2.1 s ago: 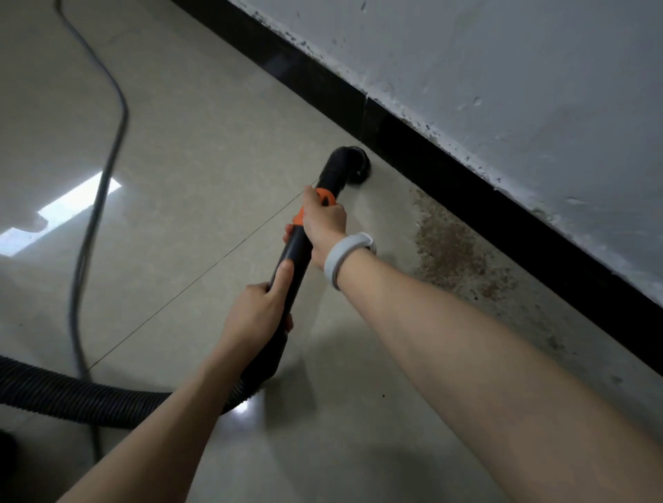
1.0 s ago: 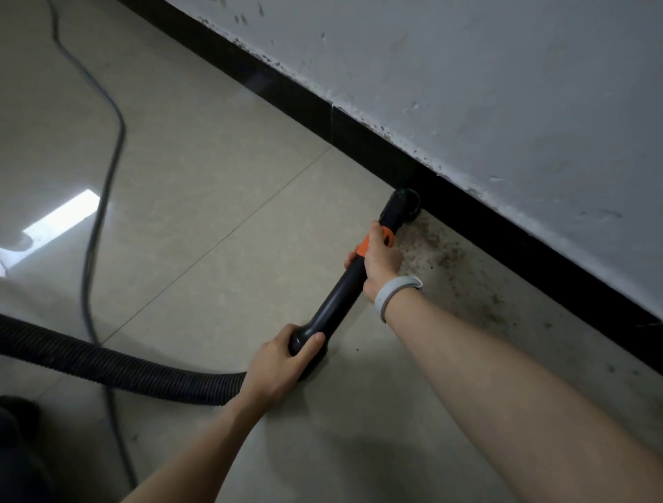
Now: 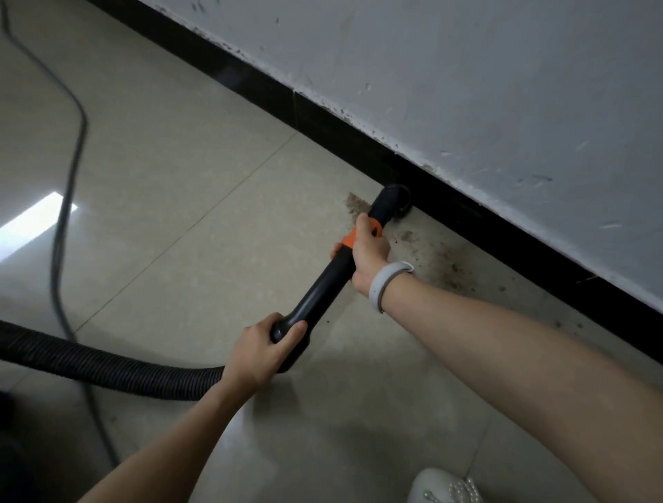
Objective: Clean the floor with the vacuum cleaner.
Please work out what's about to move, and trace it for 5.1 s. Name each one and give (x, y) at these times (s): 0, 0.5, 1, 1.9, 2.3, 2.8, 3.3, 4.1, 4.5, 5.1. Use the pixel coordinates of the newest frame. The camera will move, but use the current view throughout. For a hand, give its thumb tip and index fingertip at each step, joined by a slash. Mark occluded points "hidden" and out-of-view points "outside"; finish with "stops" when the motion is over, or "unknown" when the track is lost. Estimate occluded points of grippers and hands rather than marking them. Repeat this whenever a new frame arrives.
black vacuum wand with orange collar and hose: (340, 268) (242, 213) (220, 188) (301, 244) (333, 264) (273, 250) (272, 291) (276, 313) (289, 280) (305, 315)
left hand: (303, 323)/(293, 333) (228, 265)/(229, 294) (211, 215)/(218, 248) (278, 271)/(278, 303) (312, 292)/(308, 323) (265, 292)/(266, 321) (257, 330)/(253, 359) (257, 351)/(250, 378) (268, 319)/(256, 339) (287, 363)/(274, 383)
right hand: (357, 219)/(352, 235) (234, 179)/(243, 187) (211, 155)/(222, 166) (307, 206)/(305, 221) (340, 224)/(347, 235) (270, 212)/(281, 222) (283, 246)/(289, 256) (287, 262)/(294, 272) (293, 238)/(295, 251) (306, 267)/(312, 278)

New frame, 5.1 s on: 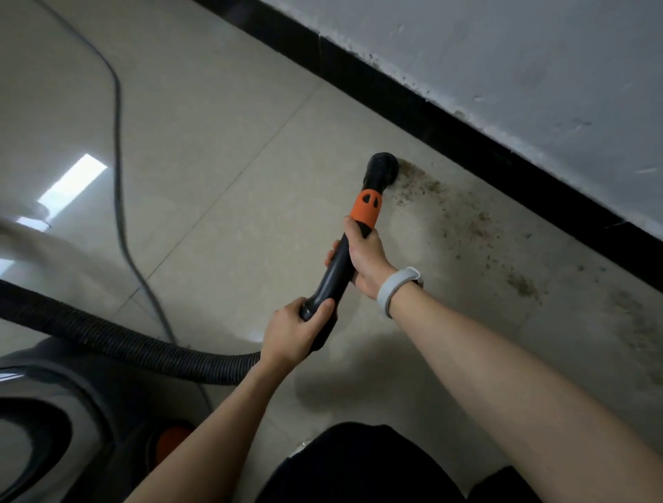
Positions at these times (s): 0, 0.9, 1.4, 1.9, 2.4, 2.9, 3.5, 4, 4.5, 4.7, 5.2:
black vacuum wand with orange collar and hose: (342, 262) (340, 325) (351, 309) (375, 303) (351, 253) (348, 293) (367, 286) (392, 254) (372, 308) (380, 312) (351, 364)
left hand: (330, 302)/(317, 319) (325, 380)/(310, 390) (342, 357)/(328, 372) (364, 348)/(350, 362) (351, 287)/(348, 312) (339, 334)/(326, 349) (358, 330)/(348, 346) (383, 291)/(367, 310) (351, 352)/(344, 358) (357, 360)/(345, 360) (330, 438)/(309, 446)
right hand: (341, 220)/(346, 230) (339, 288)/(340, 294) (350, 270)/(356, 275) (380, 264)/(382, 269) (348, 208)/(355, 213) (354, 252)/(359, 258) (376, 248)/(378, 258) (400, 213)/(398, 220) (379, 270)/(383, 278) (384, 276)/(385, 283) (347, 332)/(347, 342)

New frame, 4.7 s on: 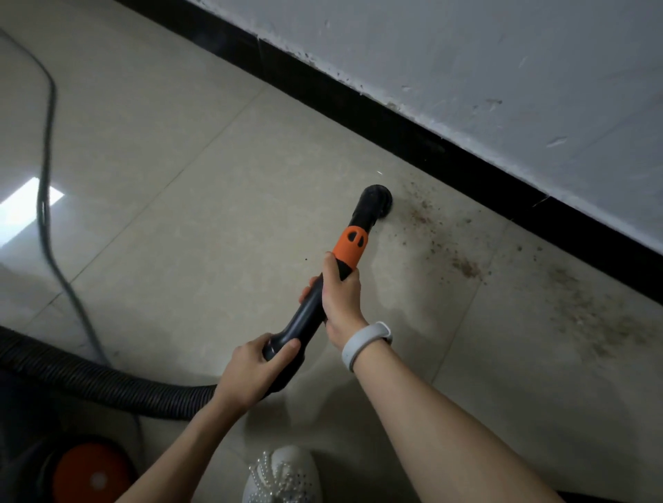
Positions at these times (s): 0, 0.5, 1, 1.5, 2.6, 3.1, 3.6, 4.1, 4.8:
black vacuum wand with orange collar and hose: (320, 294) (287, 348) (268, 385) (286, 342) outside (164, 409) (166, 439) (135, 423) (307, 352)
left hand: (293, 343)/(287, 350) (258, 426)/(241, 446) (238, 469)/(230, 483) (277, 393)/(262, 412) outside (186, 451)/(208, 462) (199, 488)/outside (163, 447)/(198, 460) (311, 412)/(310, 428)
right hand: (323, 256)/(326, 265) (282, 313)/(284, 326) (258, 337)/(265, 348) (269, 293)/(277, 313) outside (109, 379)/(135, 392) (105, 418)/(132, 415) (63, 409)/(92, 420) (280, 312)/(291, 326)

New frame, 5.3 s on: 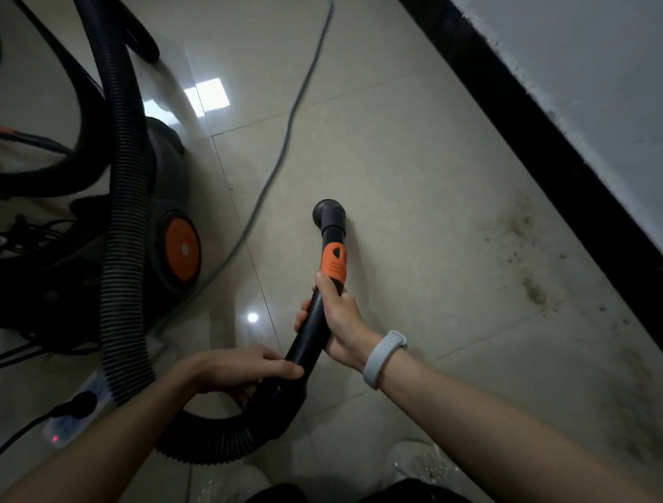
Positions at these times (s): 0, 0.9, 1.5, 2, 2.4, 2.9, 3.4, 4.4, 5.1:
black vacuum wand with orange collar and hose: (318, 316) (371, 320) (399, 248) (460, 217) (458, 214) (455, 225) (446, 210) (443, 234) (409, 242)
left hand: (305, 374)/(296, 386) (344, 353)/(333, 359) (386, 288)/(368, 283) (433, 237)/(413, 231) (427, 245)/(418, 233) (424, 247)/(419, 240) (417, 237)/(413, 231) (398, 267)/(401, 259) (367, 275)/(364, 268)
right hand: (309, 276)/(312, 292) (383, 277)/(381, 295) (414, 211)/(411, 224) (485, 188)/(473, 201) (478, 186)/(471, 197) (483, 197)/(481, 210) (469, 178)/(466, 193) (462, 207)/(460, 220) (431, 214)/(431, 228)

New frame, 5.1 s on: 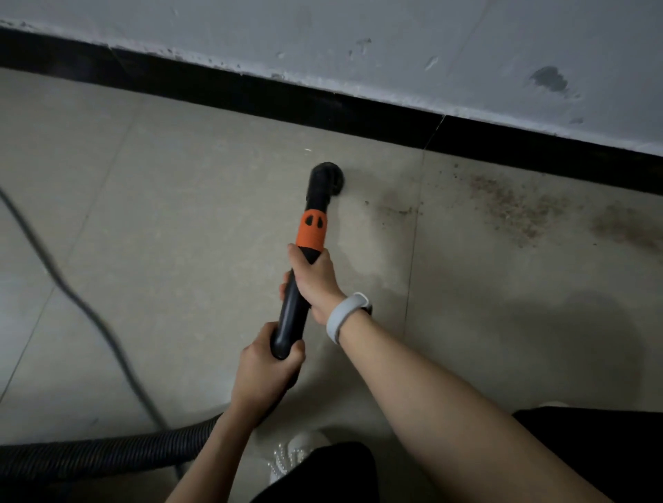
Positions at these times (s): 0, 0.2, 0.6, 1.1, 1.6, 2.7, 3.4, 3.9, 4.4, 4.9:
black vacuum wand with orange collar and hose: (299, 283) (321, 294) (319, 302) (291, 269) (341, 345) (354, 323) (357, 328) (375, 400) (333, 351) (374, 319)
left hand: (301, 343)/(294, 342) (316, 351)/(308, 342) (313, 360)/(308, 352) (297, 325)/(291, 326) (309, 406)/(303, 372) (346, 370)/(321, 370) (356, 363)/(324, 386) (369, 424)/(339, 443) (332, 373)/(321, 414) (376, 341)/(357, 371)
right hand: (289, 247)/(300, 254) (312, 253)/(319, 260) (315, 260)/(325, 268) (280, 231)/(289, 237) (344, 308)/(345, 315) (359, 277)/(351, 294) (366, 262)/(360, 279) (404, 328)/(392, 341) (337, 275)/(337, 296) (387, 251)/(378, 272)

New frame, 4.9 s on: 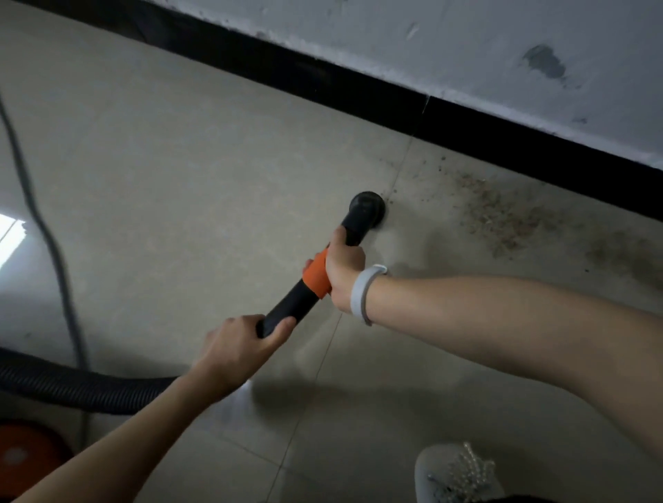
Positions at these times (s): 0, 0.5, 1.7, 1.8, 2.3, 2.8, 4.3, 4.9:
black vacuum wand with orange collar and hose: (302, 296) (334, 223) (365, 221) (370, 223) (431, 237) (510, 246) (358, 281) (380, 243)
left hand: (291, 316)/(268, 343) (329, 233)/(307, 266) (364, 234)/(334, 258) (370, 238)/(337, 260) (429, 253)/(392, 264) (514, 260)/(464, 263) (349, 290)/(327, 326) (374, 251)/(351, 287)
right hand: (336, 230)/(323, 251) (368, 164)/(351, 185) (398, 157)/(381, 182) (404, 161)/(386, 185) (471, 183)/(452, 200) (554, 199)/(527, 218) (395, 215)/(382, 245) (417, 182)/(401, 208)

